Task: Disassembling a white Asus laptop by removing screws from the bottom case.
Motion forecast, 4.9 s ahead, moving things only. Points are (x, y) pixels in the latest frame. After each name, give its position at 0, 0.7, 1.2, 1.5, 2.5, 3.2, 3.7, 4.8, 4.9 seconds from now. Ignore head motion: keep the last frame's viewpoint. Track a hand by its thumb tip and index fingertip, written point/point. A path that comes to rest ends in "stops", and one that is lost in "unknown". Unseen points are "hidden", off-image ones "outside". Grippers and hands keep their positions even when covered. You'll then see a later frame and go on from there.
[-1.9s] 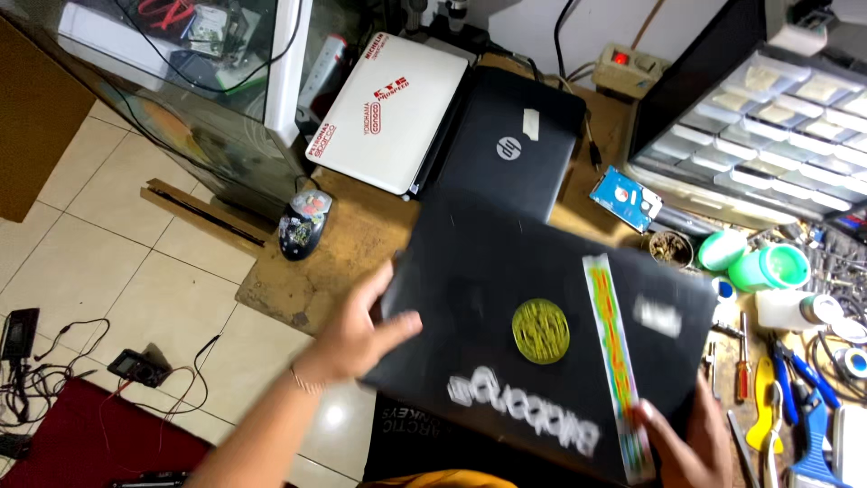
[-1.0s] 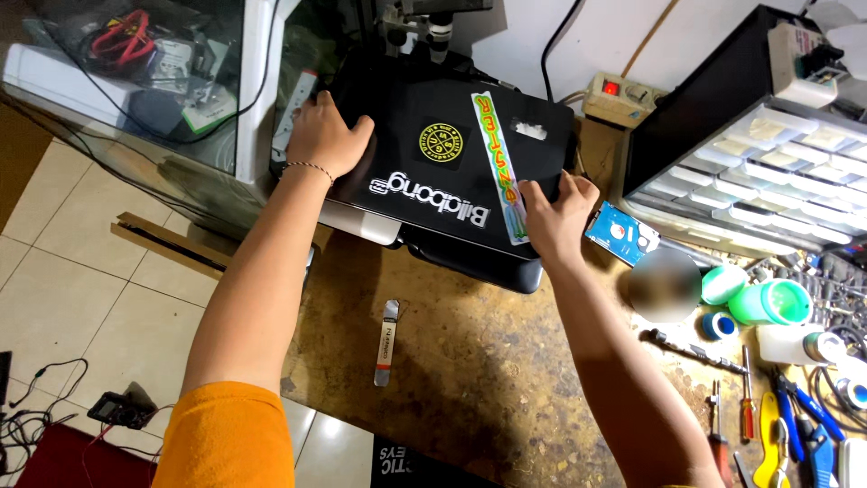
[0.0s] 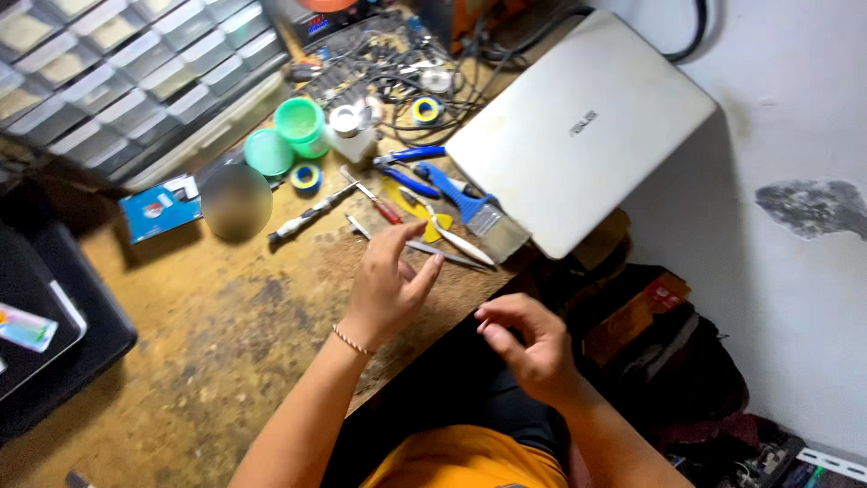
white Asus laptop: (583, 131) (544, 152) (589, 156) (534, 150) (352, 333) (343, 340) (330, 370) (351, 346) (351, 346)
red and black handled screwdriver: (363, 232) (363, 232) (363, 232) (363, 232) (363, 232) (363, 232) (369, 251) (340, 321) (344, 324)
left hand: (438, 259)/(427, 222) (503, 170)/(450, 151) (482, 229)/(439, 191) (397, 351)/(356, 293) outside/(276, 483) (315, 476)/(296, 453) (238, 456)/(181, 439) (348, 332)/(314, 295) (334, 295)/(324, 262)
right hand: (488, 329)/(482, 309) (593, 171)/(610, 183) (643, 216)/(633, 221) (575, 218)/(569, 192) (399, 261)/(393, 251) (354, 286)/(391, 274) (372, 287)/(375, 259) (339, 279)/(341, 275) (327, 254)/(330, 255)

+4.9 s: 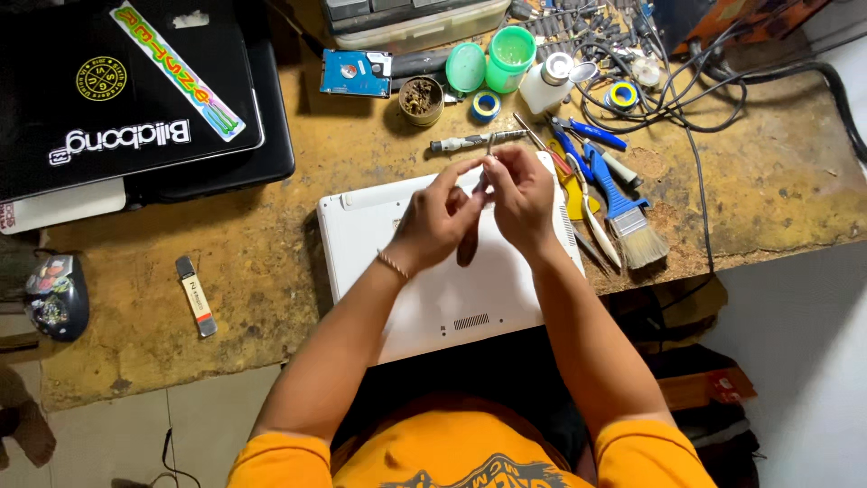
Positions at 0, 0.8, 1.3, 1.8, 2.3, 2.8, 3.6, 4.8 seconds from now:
red and black handled screwdriver: (473, 228) (409, 187) (328, 129) stops
left hand: (479, 197)/(486, 162) (420, 163)/(429, 168) (340, 150)/(335, 159) (327, 117)/(328, 122) (489, 144)/(490, 126) (474, 139)/(489, 110) (484, 145)/(504, 122) (481, 148)/(497, 124)
right hand: (488, 157)/(485, 160) (540, 139)/(534, 157) (519, 138)/(501, 157) (528, 132)/(509, 149) (570, 118)/(558, 114) (517, 126)/(521, 114) (503, 132)/(500, 133) (517, 133)/(513, 126)

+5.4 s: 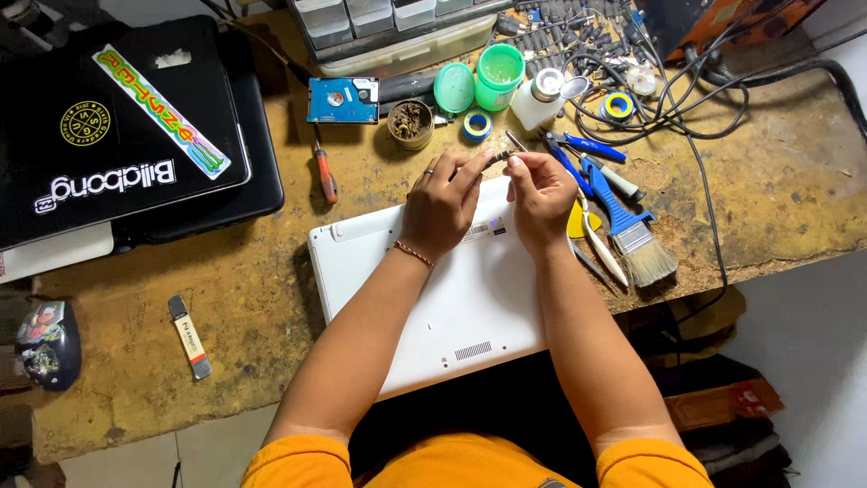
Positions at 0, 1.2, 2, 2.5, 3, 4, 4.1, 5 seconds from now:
silver and black precision screwdriver: (477, 165) (481, 166) (384, 210) (312, 213) (301, 212) (267, 217) (269, 217) (258, 215)
left hand: (480, 176)/(493, 151) (481, 178)/(493, 158) (392, 219)/(375, 198) (317, 256)/(291, 227) (341, 266)/(323, 241) stops
right hand: (516, 157)/(510, 155) (525, 154)/(517, 152) (444, 212)/(446, 184) (357, 208)/(352, 192) (333, 212)/(333, 204) (300, 217)/(300, 212) (300, 216)/(303, 213) (293, 216)/(287, 208)

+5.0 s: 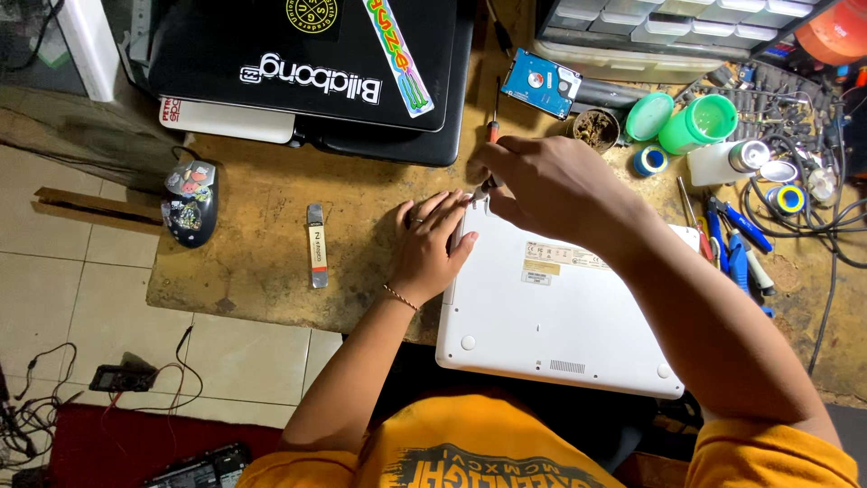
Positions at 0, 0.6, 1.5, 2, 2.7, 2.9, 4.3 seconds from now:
silver and black precision screwdriver: (490, 183) (483, 192) (479, 195) (484, 192) (481, 197) (483, 198) (516, 186)
left hand: (477, 235)/(467, 203) (476, 235)/(463, 200) (477, 233)/(464, 199) (474, 232)/(462, 201) (465, 210)/(467, 191) stops
right hand: (495, 188)/(489, 177) (500, 180)/(521, 186) (485, 178)/(482, 154) (498, 190)/(472, 141) (497, 182)/(481, 148) (499, 196)/(469, 137) (522, 189)/(522, 172)

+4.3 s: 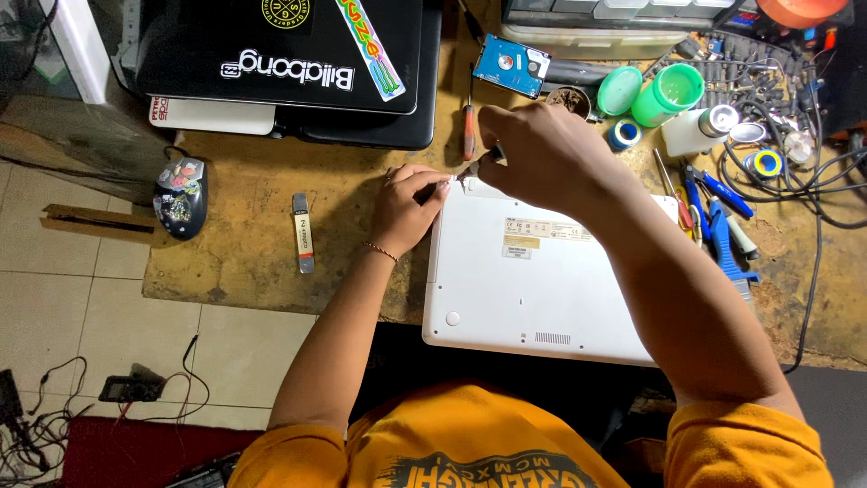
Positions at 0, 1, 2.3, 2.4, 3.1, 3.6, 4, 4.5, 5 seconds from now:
silver and black precision screwdriver: (485, 157) (562, 190) (547, 182) (549, 183) (552, 184) (530, 202) stops
tiny screw: (451, 178) hidden hidden hidden hidden hidden hidden hidden (399, 171)
left hand: (444, 190)/(449, 179) (443, 173)/(431, 179) (405, 177)/(397, 182) (407, 177)/(397, 182) (401, 178)/(398, 180) (391, 177)/(396, 166) (393, 178)/(398, 163) (408, 175)/(416, 165) (524, 227)/(510, 184)
right hand: (490, 158)/(490, 144) (565, 194)/(575, 183) (540, 190)/(549, 174) (541, 190)/(551, 175) (546, 195)/(552, 179) (543, 197)/(559, 205) (541, 189)/(573, 204) (540, 196)/(522, 166) (540, 194)/(540, 174)

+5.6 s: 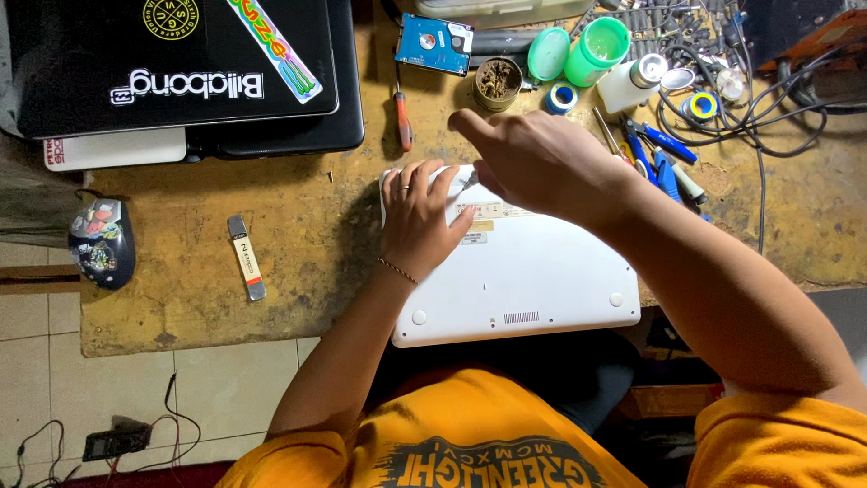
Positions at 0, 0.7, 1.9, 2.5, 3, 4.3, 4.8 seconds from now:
silver and black precision screwdriver: (475, 176) (478, 174) (509, 163) (604, 169) (592, 169) (566, 178) (570, 173)
tiny screw: hidden hidden (461, 183) hidden hidden (353, 186) (353, 186)
left hand: (470, 209)/(454, 168) (466, 206)/(452, 187) (458, 188)/(455, 186) (345, 182)/(343, 176) (347, 182)/(344, 176) (413, 217)/(416, 199) (444, 230)/(445, 212)
right hand: (491, 167)/(469, 129) (489, 171)/(466, 137) (508, 168)/(521, 154) (605, 178)/(616, 160) (598, 182)/(603, 161) (579, 168)/(603, 181) (587, 175)/(572, 171)

